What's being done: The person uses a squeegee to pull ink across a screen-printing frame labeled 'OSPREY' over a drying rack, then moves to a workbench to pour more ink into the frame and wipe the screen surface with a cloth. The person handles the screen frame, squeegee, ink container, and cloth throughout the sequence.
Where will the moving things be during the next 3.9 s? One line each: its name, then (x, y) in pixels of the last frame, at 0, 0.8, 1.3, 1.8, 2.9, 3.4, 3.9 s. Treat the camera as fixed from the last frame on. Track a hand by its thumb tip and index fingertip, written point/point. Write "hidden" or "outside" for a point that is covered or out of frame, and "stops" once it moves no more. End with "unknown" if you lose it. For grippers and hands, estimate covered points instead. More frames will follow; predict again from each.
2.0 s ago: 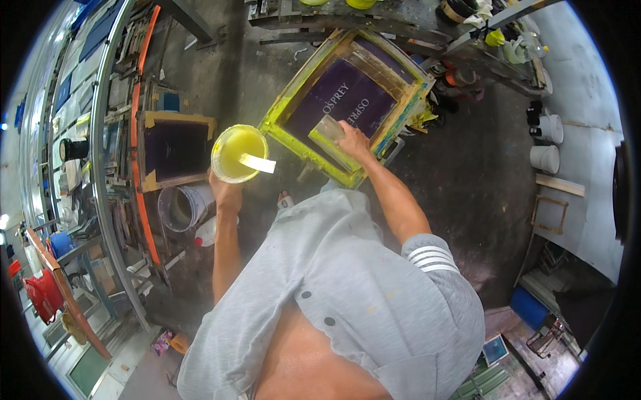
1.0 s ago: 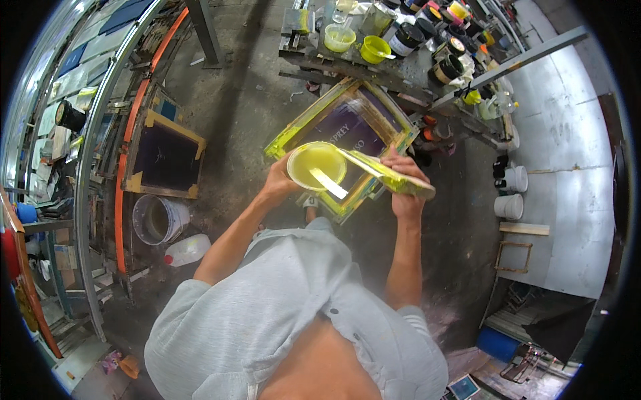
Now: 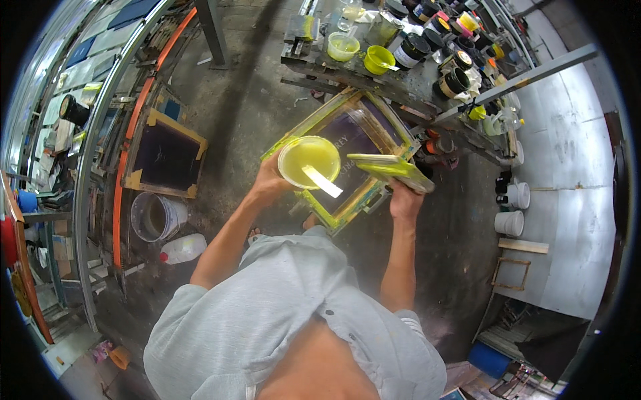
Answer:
translucent cup of yellow ink with white spatula: (309, 163) (305, 154) (409, 90) (421, 80) stops
wooden squeegee with yellow-inked blade: (392, 171) (349, 182) (342, 191) (359, 186) (228, 248) (270, 288) (293, 294)
left hand: (305, 186)/(301, 149) (307, 179)/(303, 147) (403, 104)/(399, 84) (404, 95)/(394, 78) (228, 253)/(229, 245) (264, 289)/(265, 283) (291, 296)/(287, 292)
right hand: (389, 178)/(398, 167) (350, 190)/(356, 180) (343, 197)/(348, 190) (367, 192)/(368, 186) (393, 153)/(391, 151) (442, 82)/(439, 81) (433, 91)/(433, 93)

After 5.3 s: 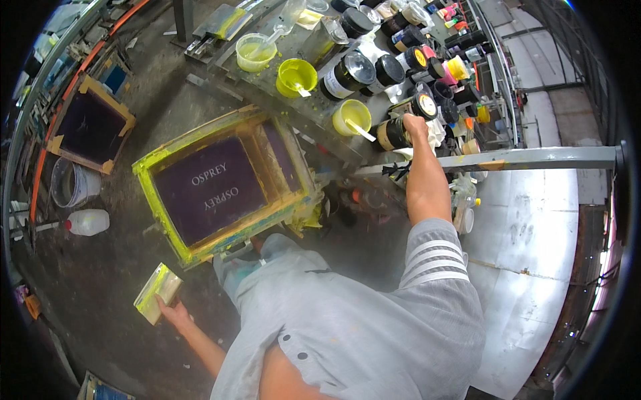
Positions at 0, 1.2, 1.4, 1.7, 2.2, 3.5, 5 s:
wooden squeegee with yellow-inked blade: (157, 293) (132, 276) (122, 250) (126, 212) (126, 212) stops
yellow-stained cloth: hidden (444, 117) (381, 124) (254, 178) (200, 204) (152, 169) (276, 182)
left hand: (154, 294)/(157, 292) (131, 274)/(133, 275) (123, 246)/(127, 247) (130, 212)/(129, 216) (128, 207)/(129, 214) stops
right hand: (407, 117)/(414, 121) (437, 108)/(448, 115) (383, 119)/(389, 113) (257, 175)/(271, 162) (204, 215)/(191, 203) (155, 176)/(152, 163) (277, 197)/(274, 178)

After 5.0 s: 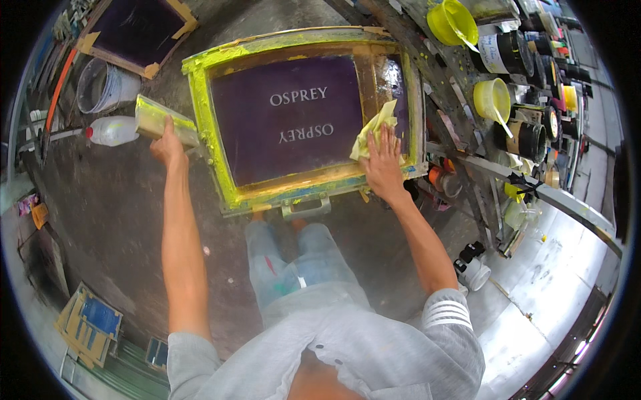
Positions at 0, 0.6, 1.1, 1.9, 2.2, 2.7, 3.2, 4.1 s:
yellow-stained cloth: (376, 133) (360, 110) (256, 95) (229, 114) (271, 186) (236, 180) (395, 151) (345, 137)
right hand: (370, 151)/(376, 127) (354, 125)/(355, 101) (273, 100)/(260, 83) (229, 143)/(225, 120) (304, 188)/(296, 180) (233, 195)/(240, 174) (394, 148)/(391, 140) (334, 160)/(340, 131)

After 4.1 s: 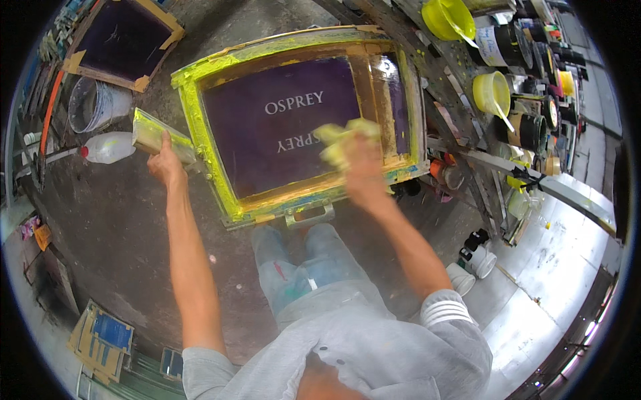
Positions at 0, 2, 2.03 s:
yellow-stained cloth: (348, 142) (235, 118) (231, 139)
right hand: (337, 165)/(342, 135) (256, 151)/(252, 136) (245, 172)/(234, 160)

